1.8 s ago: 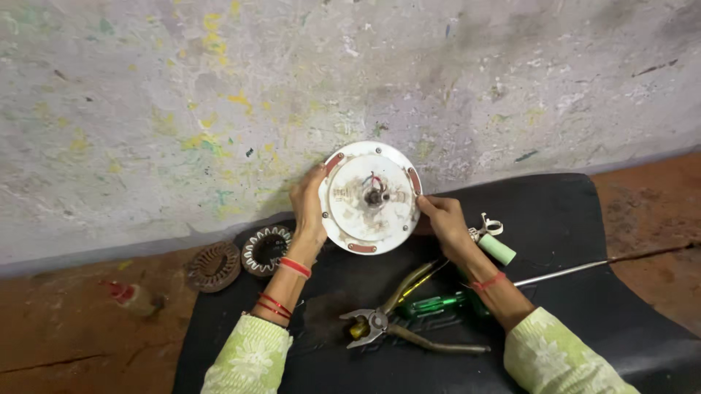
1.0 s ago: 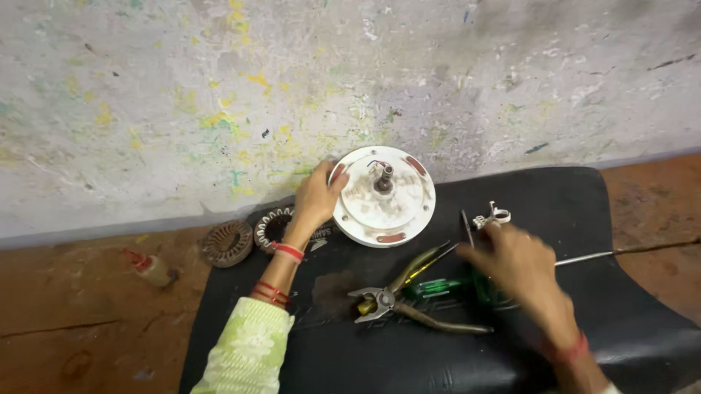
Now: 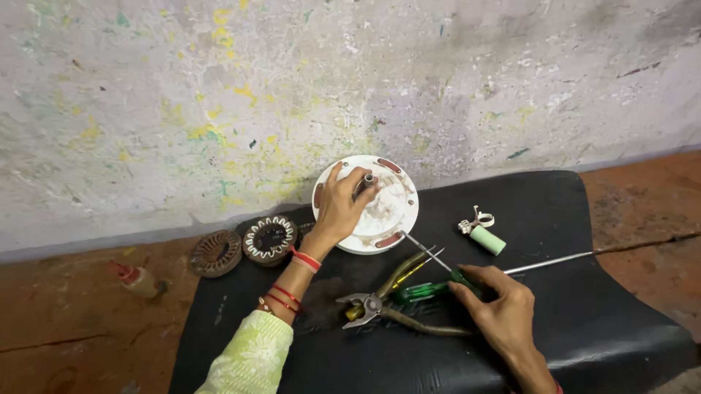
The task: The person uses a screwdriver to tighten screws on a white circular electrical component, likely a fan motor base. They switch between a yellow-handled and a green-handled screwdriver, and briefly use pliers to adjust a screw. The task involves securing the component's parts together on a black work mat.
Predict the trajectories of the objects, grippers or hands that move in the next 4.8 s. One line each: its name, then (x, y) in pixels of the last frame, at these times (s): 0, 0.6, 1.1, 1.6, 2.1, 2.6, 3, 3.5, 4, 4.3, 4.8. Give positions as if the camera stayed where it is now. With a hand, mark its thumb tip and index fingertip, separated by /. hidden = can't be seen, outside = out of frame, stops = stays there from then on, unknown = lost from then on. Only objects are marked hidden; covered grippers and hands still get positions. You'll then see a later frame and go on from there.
short green-handled screwdriver: (449, 270) (458, 244) (456, 250) (445, 276) (451, 282) (445, 286) (443, 284) (445, 286) (436, 289) stops
left hand: (377, 188)/(371, 176) (364, 182)/(354, 175) (367, 231)/(358, 161) (373, 262)/(389, 180) (376, 251)/(383, 193) (379, 250)/(385, 193) (379, 249)/(384, 193) (381, 249)/(384, 195) (380, 247)/(377, 194) stops
right hand: (455, 286)/(463, 267) (457, 257)/(466, 239) (458, 262)/(466, 243) (449, 291)/(459, 269) (454, 295)/(462, 275) (444, 297)/(453, 278) (441, 294)/(450, 274) (460, 292)/(453, 287) (440, 304)/(442, 281) (448, 294)/(440, 273) (434, 302)/(434, 277)

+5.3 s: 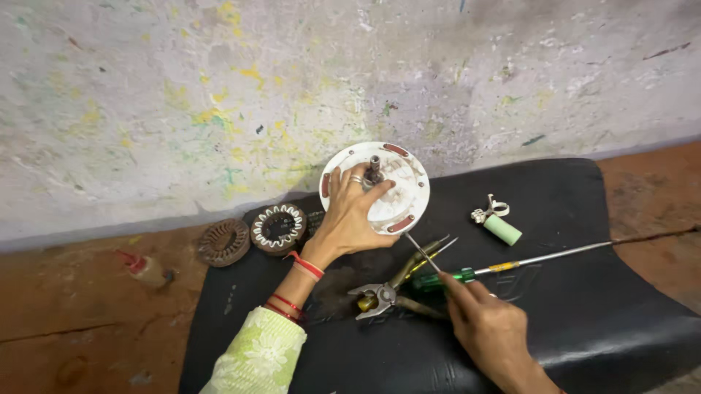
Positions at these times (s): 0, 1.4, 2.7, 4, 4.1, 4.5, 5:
short green-handled screwdriver: (441, 274) (461, 270) (465, 267) (466, 270) (467, 269) stops
left hand: (396, 235)/(391, 184) (399, 237)/(394, 183) (407, 238)/(414, 230) (391, 237)/(399, 201) (391, 236)/(398, 199) (407, 246)/(414, 228) (409, 241)/(412, 233)
right hand: (450, 297)/(444, 272) (476, 286)/(474, 256) (460, 272)/(465, 262) (439, 256)/(451, 255) (439, 251)/(447, 257) (435, 255)/(446, 253) (438, 249)/(443, 248)

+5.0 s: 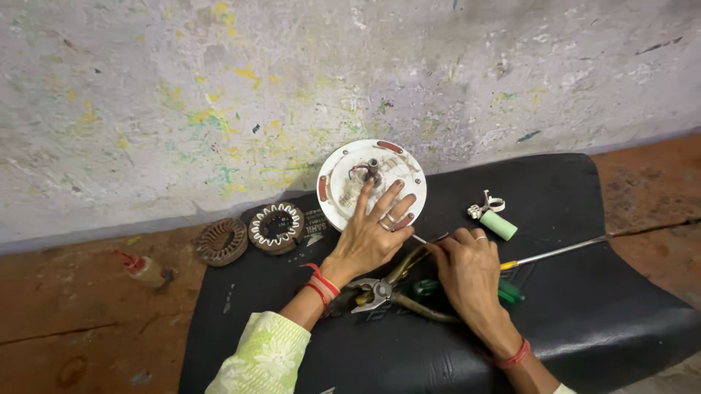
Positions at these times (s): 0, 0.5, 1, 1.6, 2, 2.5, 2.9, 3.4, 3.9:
short green-handled screwdriver: (467, 266) (470, 264) (482, 266) stops
left hand: (404, 238)/(406, 230) (404, 235)/(398, 236) (385, 211)/(364, 173) (379, 203)/(362, 165) (377, 205)/(363, 169) stops
right hand: (432, 246)/(438, 244) (435, 252)/(448, 248) (412, 237)/(420, 233) (405, 238)/(408, 233) stops

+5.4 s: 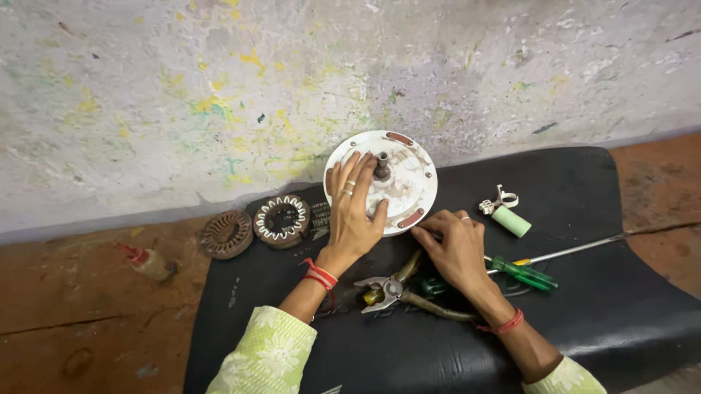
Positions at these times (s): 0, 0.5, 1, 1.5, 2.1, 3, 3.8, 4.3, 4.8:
left hand: (384, 202)/(372, 161) (384, 202)/(371, 161) (384, 202)/(371, 160) (383, 202)/(372, 159) (383, 203)/(371, 160) (383, 203)/(372, 161) (388, 191)/(369, 154) (398, 164)/(380, 158) (391, 162)/(387, 156)
right hand: (415, 232)/(419, 229) (419, 229)/(423, 229) (419, 230)/(424, 229) (418, 229)/(424, 228) (416, 233)/(424, 228) (425, 228)/(432, 221) (541, 206)/(554, 196) (504, 269)/(522, 258) (502, 270)/(518, 256)

